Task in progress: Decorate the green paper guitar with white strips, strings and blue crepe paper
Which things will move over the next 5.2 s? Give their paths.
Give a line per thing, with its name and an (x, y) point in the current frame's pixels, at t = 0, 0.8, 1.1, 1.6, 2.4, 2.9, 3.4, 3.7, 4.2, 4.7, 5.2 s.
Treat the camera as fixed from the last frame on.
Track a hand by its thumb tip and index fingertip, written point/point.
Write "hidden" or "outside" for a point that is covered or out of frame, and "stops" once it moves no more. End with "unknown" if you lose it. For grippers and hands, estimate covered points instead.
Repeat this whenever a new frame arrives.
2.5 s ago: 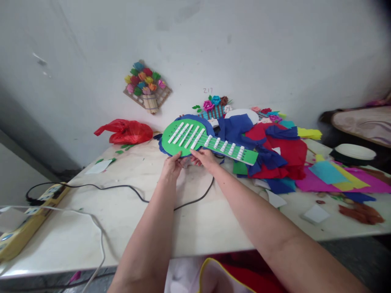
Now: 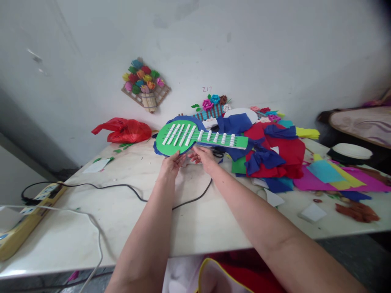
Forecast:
left hand: (179, 153)/(179, 151) (170, 147)/(169, 145) (172, 148)/(167, 144) (176, 148)/(178, 147) (181, 148)/(179, 146) stops
right hand: (193, 147)/(192, 151) (193, 147)/(195, 152) (195, 144)/(194, 150) (201, 140)/(198, 144) (205, 142)/(201, 142) (205, 144)/(201, 143) (201, 144)/(200, 146) (202, 143)/(200, 143) (204, 141)/(199, 141) stops

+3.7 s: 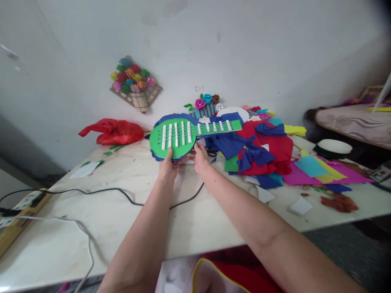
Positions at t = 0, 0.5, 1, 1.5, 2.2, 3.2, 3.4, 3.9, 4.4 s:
left hand: (172, 148)/(170, 145) (172, 148)/(172, 147) (174, 149)/(172, 147) (173, 148)/(171, 146) (173, 148)/(171, 145) (173, 148)/(171, 144) (173, 148)/(178, 151) (159, 148)/(159, 149) (158, 148)/(158, 150)
right hand: (195, 143)/(193, 143) (197, 141)/(192, 141) (198, 141)/(194, 140) (196, 140)/(193, 141) (198, 138)/(194, 141) (188, 145)/(188, 149) (189, 144)/(190, 148) (186, 146)/(188, 150) (179, 156)/(184, 159)

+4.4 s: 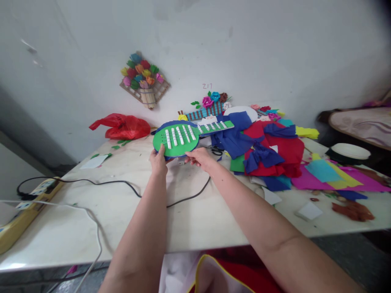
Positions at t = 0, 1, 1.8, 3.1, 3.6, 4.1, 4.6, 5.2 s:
green paper guitar with blue trim: (187, 135) (185, 135) (186, 135) (187, 131) (192, 127) (195, 122) (197, 123) (197, 130)
left hand: (165, 144)/(164, 146) (163, 144)/(163, 147) (165, 144)/(164, 146) (164, 143)/(164, 145) (167, 142)/(165, 142) (165, 141)/(173, 150) (171, 146)/(176, 154) (173, 152)/(175, 153)
right hand: (185, 153)/(189, 156) (188, 151)/(187, 154) (189, 152)/(188, 154) (186, 148)/(187, 153) (186, 149)/(188, 151) (188, 146)/(191, 150) stops

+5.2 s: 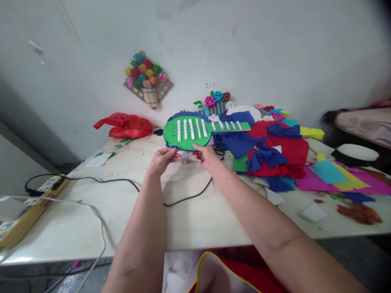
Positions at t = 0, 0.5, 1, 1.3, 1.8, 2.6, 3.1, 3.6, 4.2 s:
green paper guitar with blue trim: (200, 129) (199, 133) (199, 130) (196, 126) (192, 124) (198, 124) (195, 123) (188, 125) (174, 121)
left hand: (176, 151)/(177, 152) (175, 148)/(176, 153) (174, 148)/(175, 151) (171, 146)/(171, 148) (170, 145)/(170, 148) (173, 146)/(172, 149) (167, 145)/(171, 148) (166, 151)/(167, 152) (165, 146)/(165, 147)
right hand: (192, 145)/(194, 148) (191, 148)/(193, 150) (190, 147)/(192, 151) (192, 142)/(190, 152) (191, 147)/(188, 153) (191, 141)/(191, 150) (191, 144)/(193, 152) (193, 146)/(197, 154) (207, 138)/(201, 147)

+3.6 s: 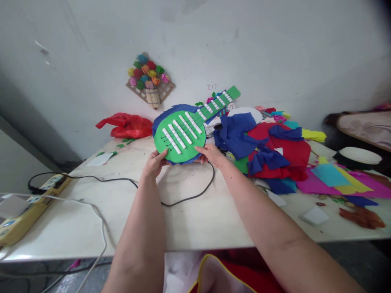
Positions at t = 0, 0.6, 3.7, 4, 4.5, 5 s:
green paper guitar with blue trim: (189, 126) (176, 122) (171, 143) (173, 143) (170, 144) (160, 137)
white hot glue gun: (186, 159) (186, 159) (186, 159) (186, 157) (196, 153) (208, 139)
left hand: (168, 151)/(168, 152) (167, 146)/(167, 147) (163, 153)/(161, 153) (172, 152)/(172, 156) (167, 154)/(165, 152) (158, 150)/(155, 152)
right hand: (195, 147)/(198, 155) (209, 139)/(203, 148) (196, 158)/(197, 154) (194, 164)/(194, 157) (206, 157)/(205, 153) (202, 144)/(204, 143)

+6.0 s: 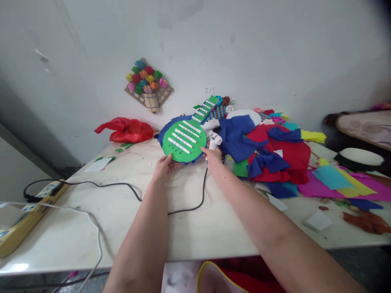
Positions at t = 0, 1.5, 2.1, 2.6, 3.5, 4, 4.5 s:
green paper guitar with blue trim: (189, 133) (161, 131) (159, 132) (159, 132) (179, 145) stops
white hot glue gun: (214, 142) (201, 147) (200, 149) (200, 149) (201, 148) (197, 152) (196, 152)
left hand: (174, 154)/(174, 157) (167, 155)/(168, 152) (166, 154)/(167, 151) (166, 155)/(166, 151) (168, 154)/(168, 157) (174, 151)/(175, 152) (176, 152)/(176, 153)
right hand: (202, 148)/(206, 142) (196, 150)/(196, 154) (194, 154)/(195, 159) (194, 154)/(195, 159) (196, 152)/(197, 156) (191, 158)/(193, 161) (190, 159)/(193, 162)

